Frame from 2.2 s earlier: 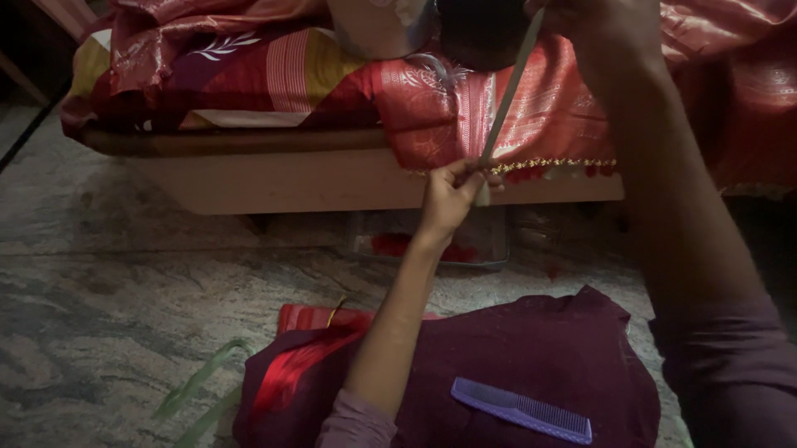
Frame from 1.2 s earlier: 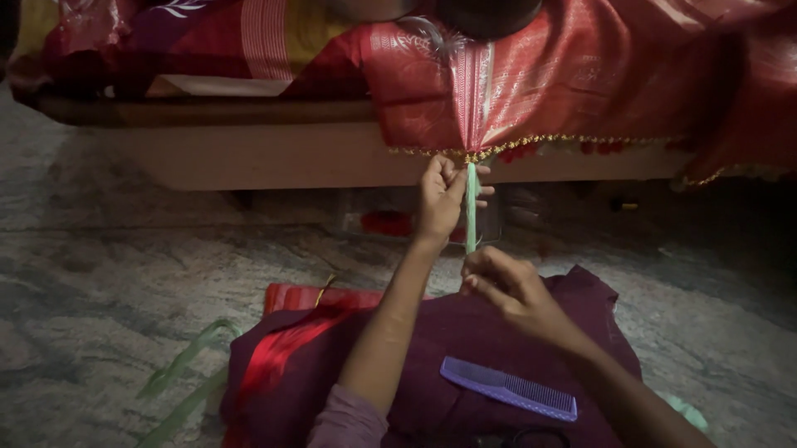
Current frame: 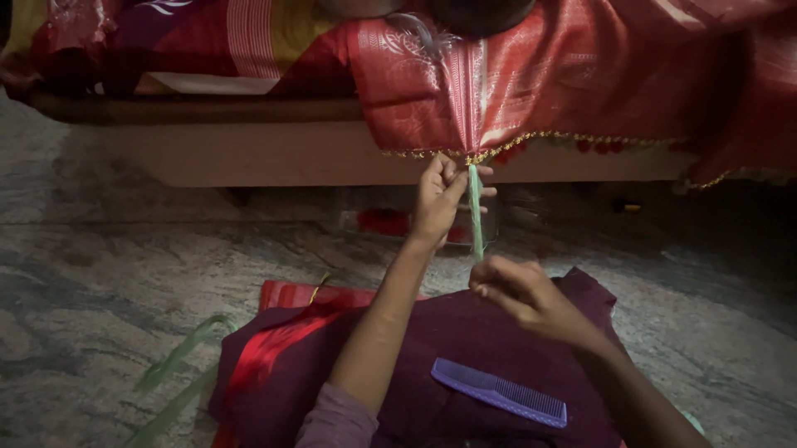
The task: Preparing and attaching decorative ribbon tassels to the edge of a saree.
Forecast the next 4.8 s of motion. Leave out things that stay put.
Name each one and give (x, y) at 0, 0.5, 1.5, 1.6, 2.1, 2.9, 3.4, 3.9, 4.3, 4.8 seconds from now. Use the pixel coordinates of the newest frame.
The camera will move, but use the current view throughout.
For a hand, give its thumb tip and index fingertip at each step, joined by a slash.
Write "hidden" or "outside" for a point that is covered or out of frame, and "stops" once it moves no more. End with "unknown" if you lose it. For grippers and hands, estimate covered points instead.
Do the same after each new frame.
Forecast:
light green thread bundle: (476, 212) (488, 223) (513, 314) (520, 313) (556, 276) (590, 319) (572, 328) (559, 330) (560, 319) (567, 321)
purple comb: (499, 392) (499, 392) (499, 392) (499, 392) (499, 392) (564, 342) (557, 313) (641, 288) (617, 282) (635, 288)
left hand: (465, 169)/(451, 173) (453, 181)/(451, 163) (468, 192)/(473, 192) (496, 212)/(505, 204) (562, 249)/(568, 246) (575, 305)/(577, 306) (528, 334)/(540, 336) (517, 337)/(527, 343) stops
right hand: (482, 292)/(474, 287) (524, 295)/(514, 298) (544, 272)/(536, 267) (546, 257)/(540, 250) (594, 235)/(597, 223) (579, 383)/(581, 364) (581, 355)/(583, 327) (603, 335)/(621, 297) (599, 330)/(609, 290) (613, 324)/(622, 285)

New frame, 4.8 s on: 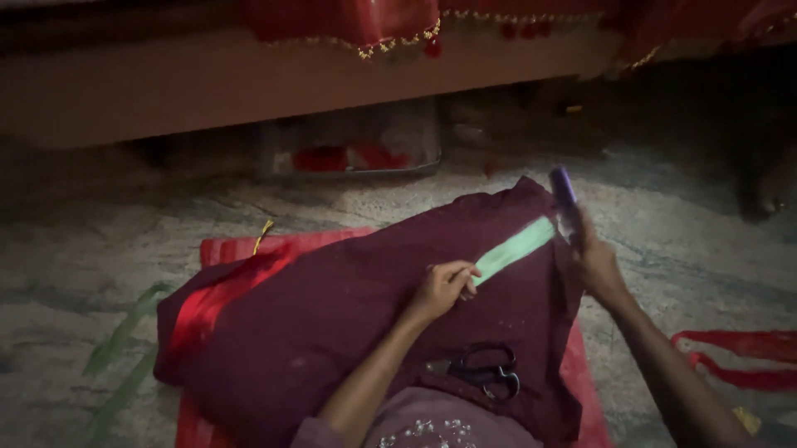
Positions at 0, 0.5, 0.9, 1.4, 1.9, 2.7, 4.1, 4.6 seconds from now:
light green thread bundle: (513, 250) (515, 250) (510, 246) (507, 251) (509, 256) (457, 225) (446, 207) (446, 210)
purple comb: (565, 203) (492, 263) (513, 238) (546, 219) (547, 207) (447, 286) stops
red silk saree: (492, 10) (492, 10) (492, 10) (492, 10) (492, 10) (492, 10) outside outside
left hand: (466, 269)/(477, 273) (462, 269)/(473, 272) (463, 271)/(472, 273) (464, 274)/(473, 276) (462, 275)/(471, 279) (438, 184)/(444, 176) (368, 73)/(368, 74) (376, 72)/(374, 74)
right hand: (557, 247)/(563, 208) (560, 286)/(538, 264) (558, 288)/(556, 250) (562, 280)/(560, 238) (581, 267)/(580, 234) (453, 176)/(450, 163) (461, 189)/(459, 188) (461, 196)/(459, 193)

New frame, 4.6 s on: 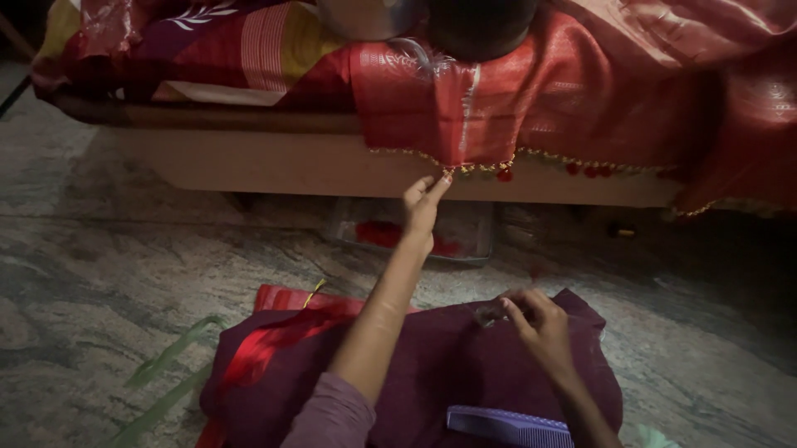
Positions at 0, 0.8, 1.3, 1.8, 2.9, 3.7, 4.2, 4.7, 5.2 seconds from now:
light green thread bundle: (489, 314) (492, 294) (461, 232) (459, 227) (449, 228) (448, 211) (451, 182) (464, 136) (471, 107)
red silk saree: (558, 92) (562, 98) (558, 94) (553, 95) (549, 93) (548, 95) (560, 97) (526, 98) (526, 100)
left hand: (446, 180)/(444, 180) (445, 184)/(445, 185) (450, 188)/(450, 190) (449, 189)/(448, 189) (459, 173)/(470, 168) (451, 160)/(467, 156) (446, 153)/(464, 157) (454, 164)/(468, 164) (454, 163)/(469, 165)
right hand: (506, 304)/(504, 300) (483, 250)/(483, 232) (458, 203)/(459, 197) (462, 190)/(463, 179) (467, 157)/(463, 153) (465, 128)/(464, 122) (470, 84)/(470, 75) (505, 8)/(506, 1) outside

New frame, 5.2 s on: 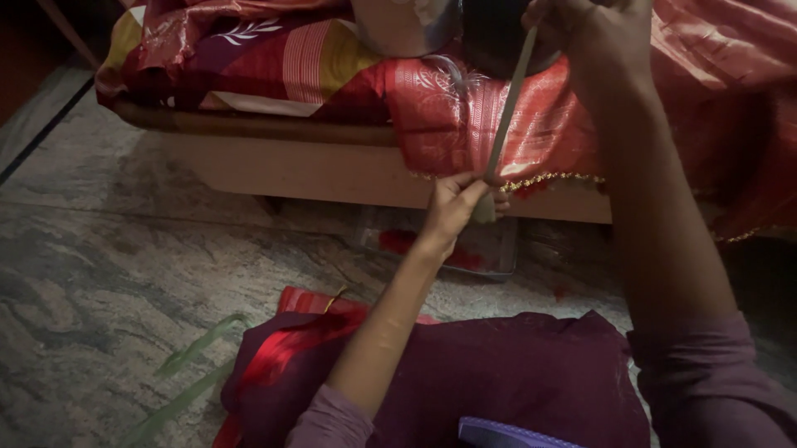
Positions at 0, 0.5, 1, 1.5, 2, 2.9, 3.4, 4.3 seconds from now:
light green thread bundle: (506, 124) (512, 133) (489, 241) (475, 246) (491, 231) (480, 259) (480, 231) (482, 215)
left hand: (485, 179)/(500, 181) (476, 192)/(476, 165) (466, 198)/(456, 198) (468, 207)/(464, 202) (473, 212)/(481, 218) (469, 214)/(479, 213) (471, 216)/(482, 224) (471, 204)/(475, 204)
right hand: outside (587, 14)/(586, 4) (528, 277)/(524, 272) (480, 306)/(474, 306) (558, 253)/(559, 244) (488, 332)/(479, 328) (473, 309)/(468, 307) (482, 216)/(472, 217)

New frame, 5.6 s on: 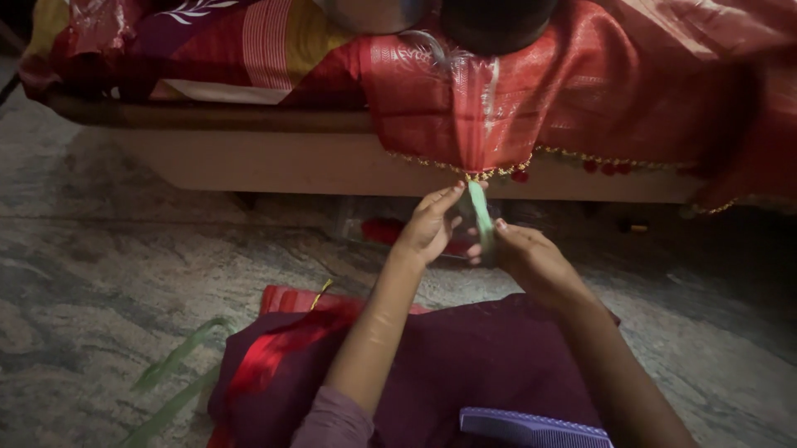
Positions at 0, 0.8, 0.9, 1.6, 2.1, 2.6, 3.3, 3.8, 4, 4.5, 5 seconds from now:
light green thread bundle: (481, 214) (477, 207) (475, 202) (479, 180) (478, 186) (482, 188) (474, 190) stops
purple comb: (533, 429) (533, 429) (533, 429) (533, 429) (533, 429) (542, 203) (524, 206) (535, 185) (544, 200) (568, 182) (520, 370)
left hand: (460, 184)/(483, 186) (468, 189)/(484, 187) (465, 189)/(482, 188) (465, 175)/(476, 173) (478, 195)/(483, 197) (479, 200)/(492, 203) (468, 206)/(483, 205) (468, 208)/(480, 209) (472, 206)/(473, 205) (467, 209)/(471, 210) (474, 201)/(479, 205)
right hand: (501, 221)/(470, 233) (471, 252)/(463, 259) (477, 248)/(469, 245) (479, 187)/(468, 191) (507, 360)/(509, 359) (536, 219)/(534, 196) (519, 218)/(508, 204) (527, 206)/(518, 188) (518, 208)/(515, 196) (524, 199)/(515, 182) (523, 325)/(514, 318)

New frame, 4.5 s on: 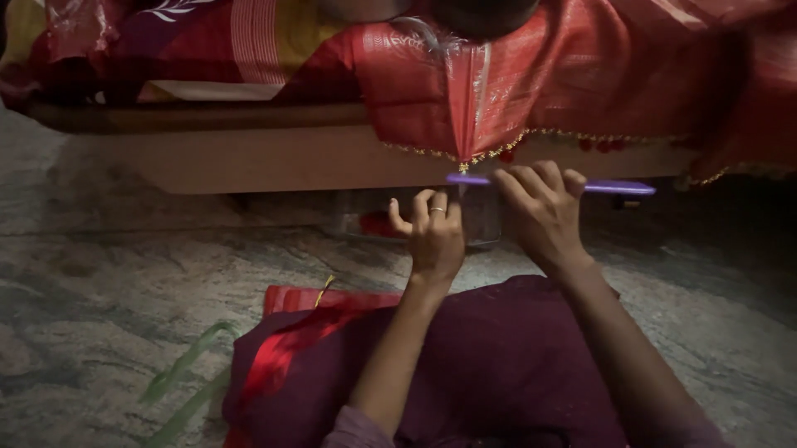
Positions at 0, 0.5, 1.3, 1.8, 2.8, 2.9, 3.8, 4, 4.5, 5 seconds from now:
purple comb: (550, 184) (514, 368) (503, 382) (522, 370) (540, 200) (539, 205) (551, 215) (557, 209) (545, 234) (544, 270)
left hand: (451, 208)/(455, 208) (457, 200)/(464, 204) (454, 168)/(466, 169) (453, 163)/(469, 167) (454, 160)/(465, 164) (454, 161)/(466, 165) (465, 166)/(473, 167) (462, 164)/(473, 163) (460, 170)/(474, 175) (460, 171)/(474, 176)
right hand: (509, 195)/(498, 179) (516, 320)/(506, 313) (455, 190)/(444, 197) (503, 373)/(497, 361) (502, 205)/(489, 192) (500, 209)/(489, 200) (501, 176)/(489, 176) (500, 180)/(486, 182) (497, 211)/(482, 215) (515, 230)/(498, 238)

